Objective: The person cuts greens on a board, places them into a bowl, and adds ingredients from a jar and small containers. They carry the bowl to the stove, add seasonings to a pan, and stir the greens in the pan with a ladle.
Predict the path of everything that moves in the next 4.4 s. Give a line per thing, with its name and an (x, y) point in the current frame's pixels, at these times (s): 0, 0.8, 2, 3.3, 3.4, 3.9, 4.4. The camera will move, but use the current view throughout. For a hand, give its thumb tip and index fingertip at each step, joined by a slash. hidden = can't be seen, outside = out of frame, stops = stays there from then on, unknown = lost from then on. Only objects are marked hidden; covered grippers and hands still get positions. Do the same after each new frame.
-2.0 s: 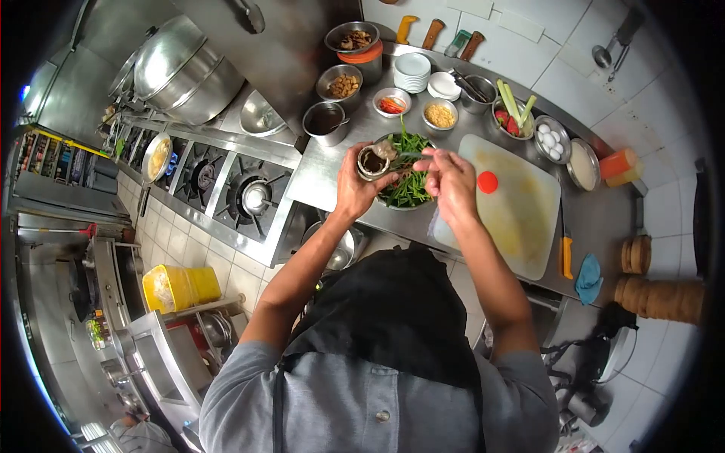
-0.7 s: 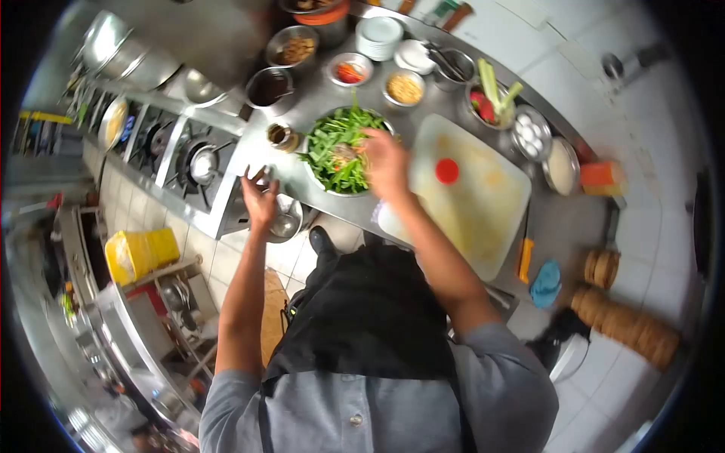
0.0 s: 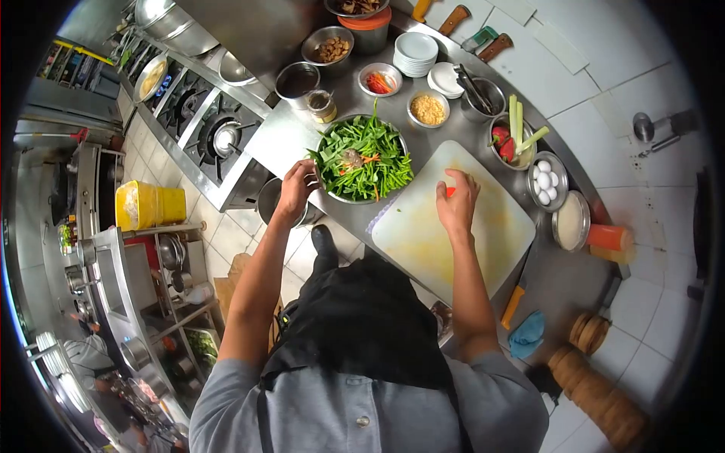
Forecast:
steel mixing bowl: (361, 160) (223, 244) (168, 233) (176, 216) (177, 218) (163, 215) (98, 193)
chopped leafy greens: (362, 160) (217, 243) (166, 231) (174, 216) (176, 217) (161, 214) (96, 192)
grey frying pan with black handle: hidden hidden hidden hidden hidden (198, 140) (125, 147)
left hand: (312, 166)/(314, 163) (214, 272)/(211, 269) (159, 251)/(158, 249) (164, 229)/(162, 230) (165, 232)/(165, 231) (151, 232)/(152, 227) (92, 208)/(95, 204)
right hand: (445, 185)/(453, 171) (270, 204)/(271, 198) (199, 192)/(203, 191) (197, 125)/(199, 127) (195, 126)/(196, 127) (181, 174)/(183, 173) (117, 164)/(118, 161)

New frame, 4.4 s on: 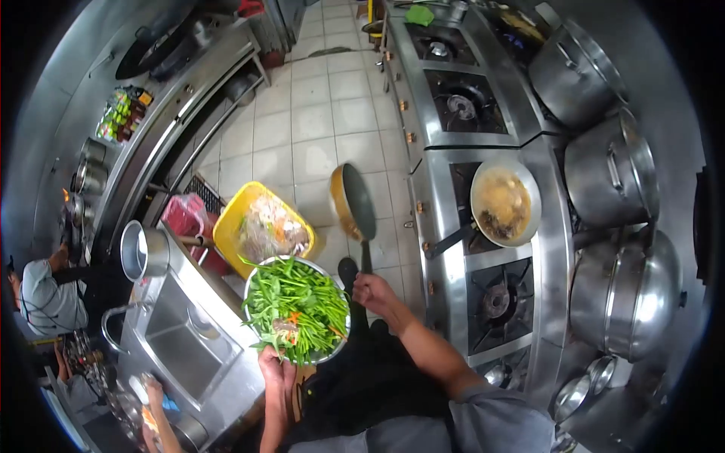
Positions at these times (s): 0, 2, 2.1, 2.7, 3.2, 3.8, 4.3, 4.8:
steel mixing bowl: (297, 310) (451, 41) stops
chopped leafy greens: (297, 309) (453, 39) stops
grey frying pan with black handle: (353, 203) (487, 97) stops
green long-nosed lighter: hidden outside outside outside outside (374, 15) (387, 169) (466, 126)
left hand: (280, 348)/(281, 328) outside outside outside outside (354, 12)/(360, 10) (412, 118)/(410, 119) (410, 117)/(407, 118)
right hand: (359, 278)/(369, 280) (353, 40)/(354, 45) (349, 42)/(349, 47) (344, 49)/(342, 53) (331, 54)/(329, 61) (369, 16)/(363, 17) (386, 158)/(381, 165) (466, 125)/(468, 136)

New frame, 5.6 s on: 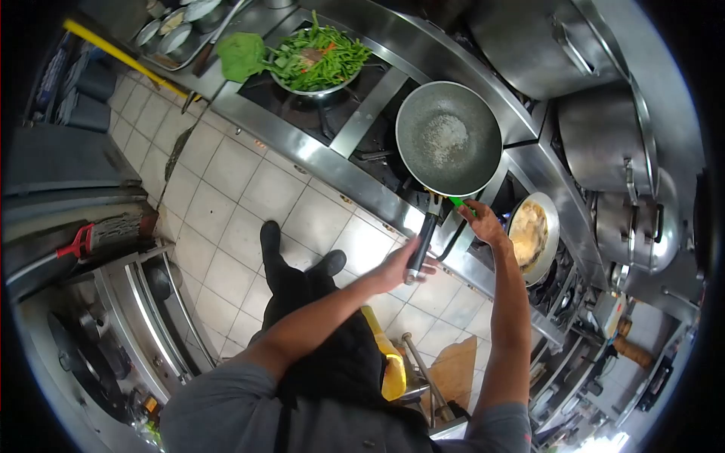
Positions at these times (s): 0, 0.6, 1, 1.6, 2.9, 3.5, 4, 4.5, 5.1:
green long-nosed lighter: (458, 203) (448, 294) (265, 230) (129, 48) stops
long steel ladle with wooden handle: (222, 28) (222, 28) (222, 28) (222, 28) (245, 1) outside outside outside (453, 219)
left hand: (408, 229)/(427, 251) (367, 249)/(355, 238) (230, 218)/(236, 229) (122, 36)/(131, 41) (138, 122)/(145, 125) (136, 165)/(137, 167) (145, 234)/(148, 238) (130, 216)/(133, 217) (198, 196)/(204, 196)
right hand: (461, 208)/(462, 204) (442, 310)/(462, 301) (250, 256)/(259, 249) (206, 134)/(213, 134) (212, 39)/(225, 41) outside outside outside (433, 273)/(428, 274)

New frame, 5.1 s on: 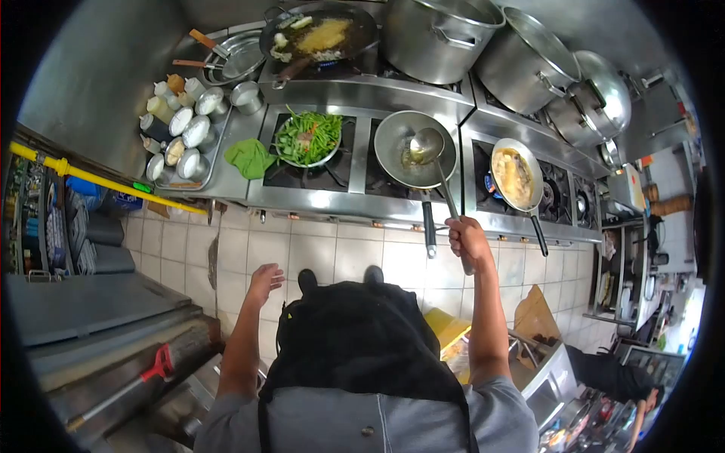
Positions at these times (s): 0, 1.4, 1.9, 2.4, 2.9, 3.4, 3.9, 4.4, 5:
steel mixing bowl: (307, 140) (307, 140) (306, 139) (308, 140) (425, 119) (419, 133) (439, 102) (475, 144) (563, 374)
chopped leafy greens: (307, 137) (307, 137) (311, 138) (310, 141) (423, 124) (412, 153) (414, 150) (425, 161) (425, 161)
long steel ladle with wooden handle: (444, 187) (223, 102) (231, 116) (231, 116) (231, 116) (231, 116) (231, 116) (231, 116) hidden
left hand: (275, 265)/(277, 265) (177, 256)/(182, 255) (186, 248)/(192, 249) (276, 146)/(275, 146) (380, 148)/(380, 149) (365, 163)/(365, 163) (404, 130)/(406, 125) (430, 115)/(424, 106) (570, 352)/(573, 350)
right hand: (451, 221)/(449, 225) (210, 136)/(223, 131) (307, 164)/(306, 167) (324, 156)/(325, 153) (445, 130)/(450, 131) (437, 131)/(438, 125) (450, 120)/(448, 116) (485, 177)/(487, 172) (566, 362)/(574, 363)

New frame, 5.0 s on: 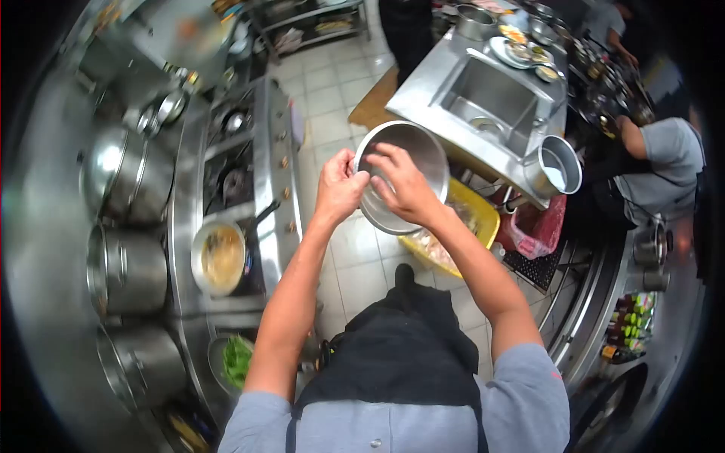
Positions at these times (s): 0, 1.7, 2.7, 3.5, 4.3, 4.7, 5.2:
steel mixing bowl: (401, 177) (503, 79) (429, 53) (175, 70) (157, 109) hidden hidden
left hand: (363, 173)/(358, 170) (489, 70)/(495, 69) (407, 68)/(402, 66) (242, 165)/(235, 174) (310, 245)/(306, 254) (384, 380)/(387, 381) (402, 440)/(405, 441)
right hand: (380, 182)/(377, 162) (537, 121)/(530, 115) (447, 101)/(442, 104) (191, 69)/(193, 76) (261, 210)/(257, 205) (277, 312)/(275, 314) outside

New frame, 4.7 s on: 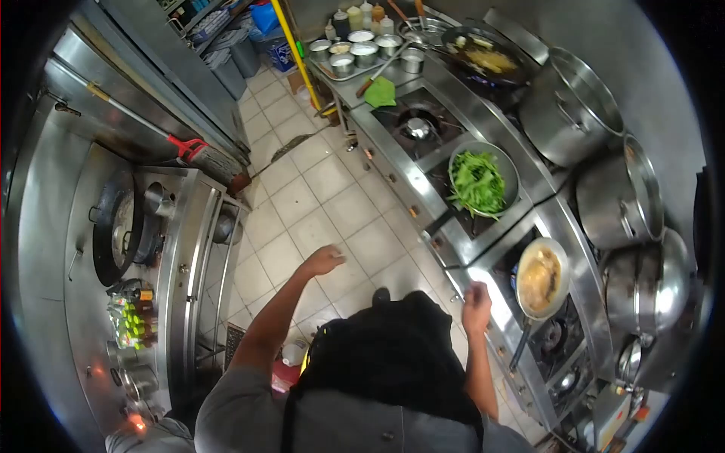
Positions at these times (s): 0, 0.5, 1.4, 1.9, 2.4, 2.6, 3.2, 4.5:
long steel ladle with wooden handle: (389, 62) (375, 46) (390, 61) stops
small metal seasoning spoon: hidden hidden (326, 30) (321, 45) (321, 47) (338, 54) (460, 134) (339, 42)
left hand: (346, 258)/(342, 252) (295, 177)/(292, 175) (243, 91)/(244, 93) (229, 96)/(230, 99) (249, 75)/(250, 78) (260, 73)/(261, 76) (295, 89)/(296, 91) (261, 78)/(262, 81)
right hand: (471, 292)/(473, 288) (347, 82)/(350, 82) (329, 25)/(332, 29) (330, 42)/(328, 46) (332, 48)/(330, 51) (338, 49)/(337, 49) (461, 136)/(469, 140) (350, 39)/(349, 44)

